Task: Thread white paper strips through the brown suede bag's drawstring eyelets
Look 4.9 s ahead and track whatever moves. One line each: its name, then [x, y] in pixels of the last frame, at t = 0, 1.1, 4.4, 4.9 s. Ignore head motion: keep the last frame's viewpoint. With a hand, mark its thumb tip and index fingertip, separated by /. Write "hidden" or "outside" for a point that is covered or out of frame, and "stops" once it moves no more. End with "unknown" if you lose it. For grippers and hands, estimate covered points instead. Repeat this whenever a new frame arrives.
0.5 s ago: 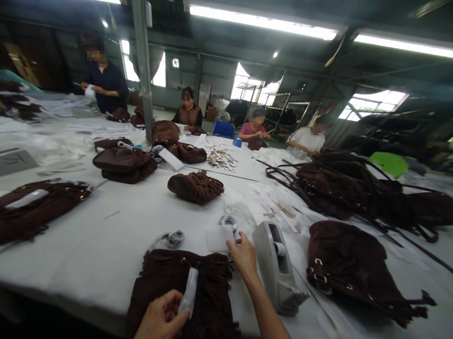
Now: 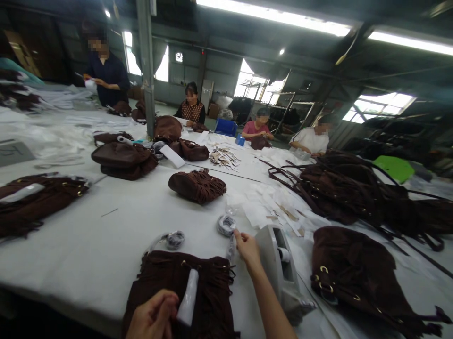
brown suede fringed bag: [197, 186] [197, 186] [193, 175] [185, 228]
rolled white paper wrap: [188, 297] [175, 267] hidden hidden
left hand: [175, 291]/[178, 299] [182, 243]/[186, 241] unknown
right hand: [237, 226]/[239, 230] [204, 247]/[195, 250] [215, 187]/[216, 191] [204, 246]/[203, 237]

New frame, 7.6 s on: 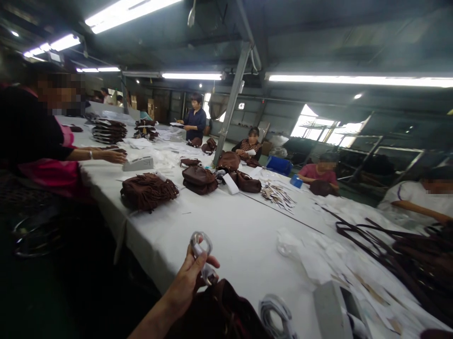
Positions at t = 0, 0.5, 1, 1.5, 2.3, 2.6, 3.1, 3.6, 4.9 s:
brown suede fringed bag: [219, 318] [222, 303] [242, 289] [239, 293] [238, 294] [239, 294] [237, 296] [238, 312] [248, 313]
left hand: [205, 251]/[204, 242] [204, 247]/[206, 247] [220, 234]/[220, 233] [223, 235]/[221, 238] [222, 230]/[219, 235] [225, 230]/[222, 238] [225, 224]/[221, 236] [236, 287]/[240, 247] [241, 308]/[248, 271]

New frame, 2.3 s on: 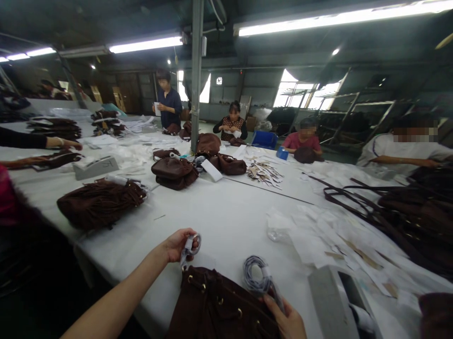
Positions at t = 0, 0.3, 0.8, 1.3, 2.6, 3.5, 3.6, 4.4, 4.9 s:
brown suede fringed bag: [221, 311] [222, 311] [220, 315] outside outside outside outside [215, 306] [218, 302]
left hand: [197, 232]/[195, 239] [201, 231]/[199, 242] [199, 225]/[198, 239] [214, 311]/[218, 252] outside/[227, 286] [199, 323]/[199, 318] [205, 317]/[199, 321] [212, 254]/[204, 257] [207, 249]/[204, 250]
right hand: [265, 292]/[261, 293] [264, 292]/[260, 293] [263, 292]/[261, 293] [264, 295]/[261, 297] [228, 335]/[226, 305] [258, 306]/[266, 336] [271, 299]/[281, 334] [250, 287]/[243, 269] outside/[254, 312]

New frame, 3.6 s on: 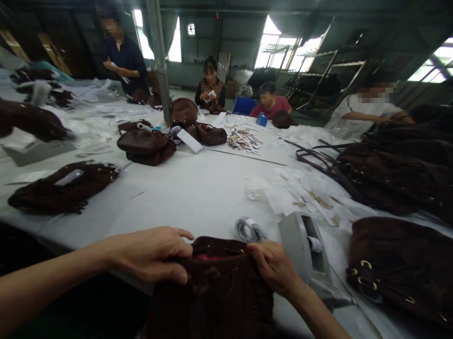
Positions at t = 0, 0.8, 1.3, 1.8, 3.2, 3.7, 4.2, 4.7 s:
brown suede fringed bag: [212, 292] [202, 259] [205, 256] [213, 277] [210, 278] [208, 278] [208, 279] [212, 275]
left hand: [187, 272]/[183, 276] [197, 219]/[191, 223] [192, 216]/[190, 217] [192, 314]/[197, 281] [209, 235]/[212, 233] [211, 231]/[217, 231] [208, 230]/[215, 232] [205, 234]/[213, 224]
right hand: [249, 246]/[257, 268] [231, 240]/[225, 226] [239, 290]/[236, 257] [253, 322]/[246, 293] [225, 235]/[214, 227] [215, 235]/[214, 220] [221, 231]/[209, 225] [246, 245]/[240, 237]

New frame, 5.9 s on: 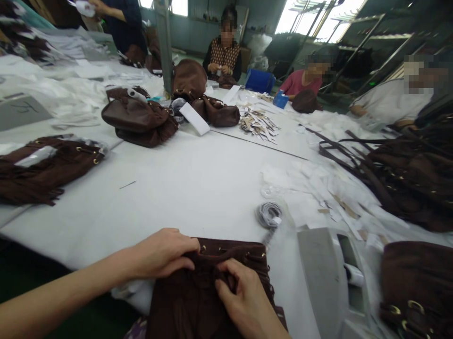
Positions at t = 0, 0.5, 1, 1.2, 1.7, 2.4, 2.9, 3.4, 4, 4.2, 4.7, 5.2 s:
brown suede fringed bag: [211, 294] [210, 290] [215, 292] [216, 294] [220, 301] [225, 294] [227, 290] [223, 289] [223, 278] [218, 280] stops
left hand: [194, 265]/[194, 258] [192, 269]/[185, 260] [192, 265]/[186, 260] [198, 261]/[191, 257] [229, 263]/[233, 259] [242, 283]/[245, 283] [234, 260]/[237, 260] [231, 257]/[230, 258] [215, 242]/[219, 244] [205, 241]/[205, 244] [199, 247]/[197, 249] [191, 245]/[190, 246]
right hand: [222, 282]/[215, 277] [220, 290]/[212, 285] [230, 298]/[232, 313] [228, 300]/[229, 311] [275, 272]/[284, 246] [275, 266]/[271, 256] [273, 264]/[270, 255] [268, 262]/[267, 249] [268, 247]/[266, 234] [249, 242]/[241, 241] [232, 249]/[235, 246] [237, 243]/[234, 244]

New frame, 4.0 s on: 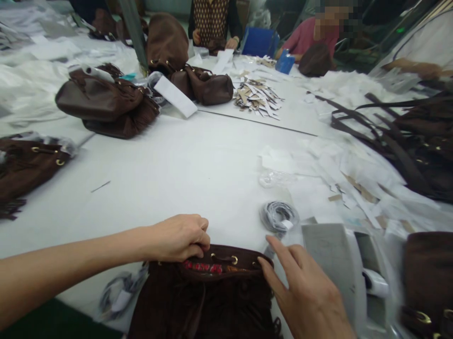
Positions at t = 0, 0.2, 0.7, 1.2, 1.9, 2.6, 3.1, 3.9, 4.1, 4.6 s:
brown suede fringed bag: [205, 299] [201, 298] [201, 300] [199, 299] [194, 301] [183, 331] outside outside outside outside
left hand: [199, 250]/[203, 252] [188, 249]/[188, 252] [182, 256]/[180, 258] [169, 257]/[166, 260] [156, 271]/[172, 256] [168, 270]/[185, 262] [188, 331]/[190, 319] outside outside/[197, 329] [210, 279]/[227, 307]
right hand: [262, 256]/[261, 238] [241, 247]/[231, 246] [222, 254]/[225, 249] [228, 246]/[224, 247] [179, 321]/[166, 312] [236, 336]/[228, 311] [230, 337]/[213, 319] outside outside outside

